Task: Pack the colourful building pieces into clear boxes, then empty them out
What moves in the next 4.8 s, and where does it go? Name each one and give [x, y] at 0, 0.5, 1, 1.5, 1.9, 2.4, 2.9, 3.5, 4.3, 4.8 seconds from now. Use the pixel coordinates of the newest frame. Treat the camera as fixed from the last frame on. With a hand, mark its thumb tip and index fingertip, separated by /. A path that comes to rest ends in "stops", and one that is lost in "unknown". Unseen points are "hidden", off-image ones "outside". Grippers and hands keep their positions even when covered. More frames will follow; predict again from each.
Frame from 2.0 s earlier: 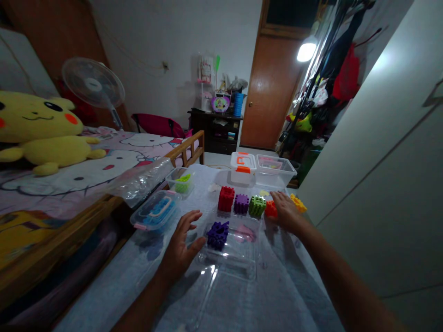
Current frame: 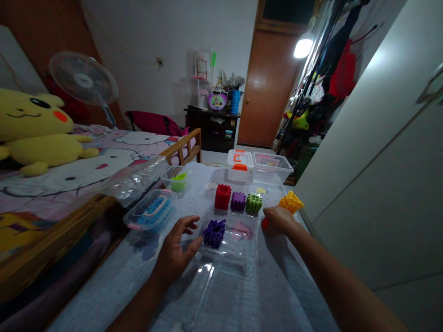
orange building-block cube: [266, 224] [266, 218] [233, 240] [231, 241] [240, 237] stops
flat clear plastic lid: [226, 299] [226, 299] [226, 299] [226, 299] [226, 299] [226, 299] [216, 300] [169, 317] [205, 263] [229, 237]
left hand: [198, 236]/[198, 221] [200, 237]/[201, 221] [200, 240]/[204, 227] [201, 239]/[205, 229] [197, 235]/[200, 226] [174, 254]/[184, 239] [169, 262]/[185, 250] [171, 265]/[176, 267] [182, 240]/[187, 241] [194, 217]/[203, 211]
right hand: [273, 231]/[268, 222] [269, 225]/[265, 215] [238, 249]/[234, 233] [231, 245]/[229, 233] [251, 223]/[243, 217] [250, 240]/[244, 234] [224, 324]/[214, 320] [225, 304]/[213, 305] [231, 281]/[227, 277] [264, 234]/[256, 226]

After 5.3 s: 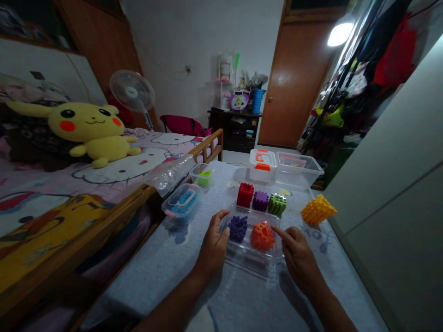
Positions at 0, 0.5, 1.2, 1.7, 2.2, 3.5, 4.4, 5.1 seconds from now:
orange building-block cube: [262, 236] [262, 236] [262, 236] [263, 237] [263, 238] [204, 225] [210, 211] [211, 209]
dark purple building-block cube: [237, 229] [237, 229] [237, 229] [236, 232] [236, 238] [185, 252] [201, 234] [201, 235]
shallow clear plastic box: [249, 240] [249, 240] [250, 238] [249, 240] [251, 244] [195, 246] [205, 230] [203, 231]
flat clear plastic lid: [251, 234] [252, 232] [250, 230] [250, 232] [253, 236] [192, 240] [203, 224] [201, 224]
left hand: [227, 228]/[228, 212] [226, 223]/[225, 207] [230, 212]/[229, 208] [230, 218]/[227, 214] [228, 226]/[222, 231] [173, 258]/[169, 266] [191, 245]/[190, 247] [242, 322]/[234, 321]
right hand: [285, 242]/[269, 227] [283, 239]/[278, 221] [279, 231]/[278, 223] [278, 232]/[275, 224] [278, 233]/[275, 224] [270, 240]/[265, 234] stops

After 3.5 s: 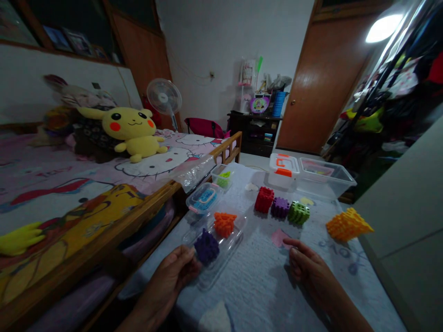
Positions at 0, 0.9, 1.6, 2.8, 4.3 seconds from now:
orange building-block cube: [224, 224] [230, 212] stops
dark purple building-block cube: [206, 247] [221, 232] stops
shallow clear plastic box: [215, 243] [224, 229] stops
flat clear plastic lid: [213, 236] [223, 222] stops
clear box with orange latches: [283, 175] [283, 175] [283, 175] [283, 175] [292, 179]
clear lid with orange handle: [284, 162] [284, 162] [284, 162] [284, 162] [297, 167]
left hand: [196, 250]/[192, 258] [211, 241]/[211, 243] [258, 327]/[251, 324] [291, 251]/[293, 251] [318, 206]/[310, 200]
right hand: [290, 249]/[285, 243] [291, 250]/[285, 244] [291, 249]/[285, 244] [296, 179]/[292, 176] [326, 178]/[335, 171]

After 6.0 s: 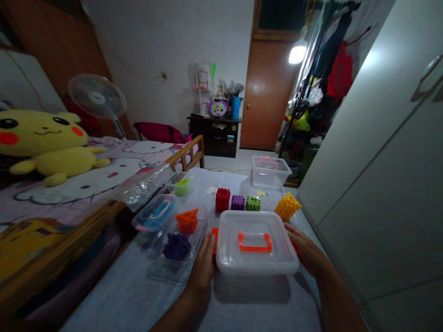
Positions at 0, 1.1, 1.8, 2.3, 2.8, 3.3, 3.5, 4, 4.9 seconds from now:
clear box with orange latches: [255, 255] [245, 246] [245, 246] [242, 239] [249, 238] [249, 237] stops
clear lid with orange handle: [255, 241] [248, 232] [249, 232] [281, 228] [320, 316] [301, 299] [294, 291] stops
right hand: [282, 229]/[273, 226] [255, 270]/[243, 223] [258, 264]/[250, 240] [281, 250]/[267, 217] outside/[311, 328] [319, 331]/[290, 299] [302, 275]/[287, 250] [222, 206]/[220, 184] [221, 206]/[220, 191]

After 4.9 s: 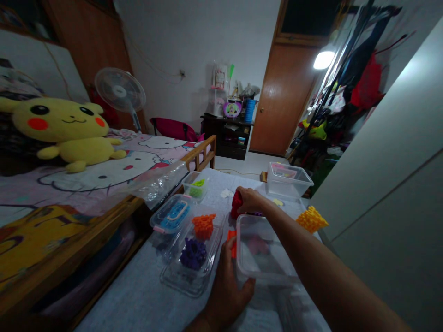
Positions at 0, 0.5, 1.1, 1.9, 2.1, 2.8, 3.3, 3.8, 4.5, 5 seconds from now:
clear lid with orange handle: [303, 313] [303, 313] [303, 313] [303, 313] [303, 313] [303, 313] [303, 313] [303, 313] [303, 313] outside
red building-block cube: [237, 200] [261, 223] [247, 254] [254, 252] stops
red building-block cube: [235, 213] [235, 213] [235, 213] [236, 210] [234, 212] [246, 192] [269, 254] [277, 255] stops
left hand: [247, 278]/[236, 240] [248, 278]/[236, 240] [248, 280]/[236, 241] [246, 280]/[236, 241] [246, 279]/[235, 240] [246, 280]/[235, 240] [247, 278]/[235, 240] [248, 276]/[234, 238] [250, 271]/[226, 235] [249, 268]/[227, 233]
right hand: [238, 213]/[237, 197] [265, 239]/[256, 216] [246, 267]/[243, 245] [238, 218]/[234, 199] [236, 223]/[232, 205] [249, 206]/[242, 190] [274, 268]/[265, 248] [285, 263]/[273, 230] [330, 284]/[317, 270] outside

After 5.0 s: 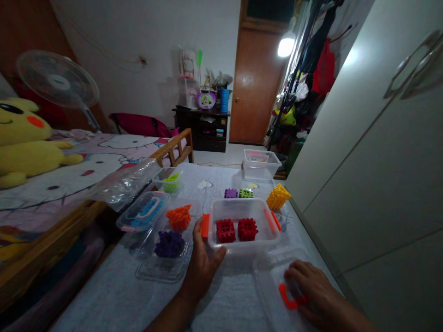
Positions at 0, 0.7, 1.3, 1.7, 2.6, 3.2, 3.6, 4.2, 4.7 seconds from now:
clear box with orange latches: [243, 226] [243, 226] [243, 225] [241, 226] [240, 232] stops
clear lid with orange handle: [291, 286] [291, 287] [291, 286] [274, 264] [242, 221] stops
left hand: [221, 244]/[201, 219] [221, 244]/[202, 219] [221, 246]/[203, 219] [216, 243]/[198, 219] [215, 241]/[197, 218] [216, 241]/[201, 218] [216, 242]/[202, 217] [216, 241]/[207, 216] [216, 240]/[209, 215]
right hand: [304, 304]/[285, 288] [297, 298]/[291, 303] [290, 283]/[287, 294] unknown

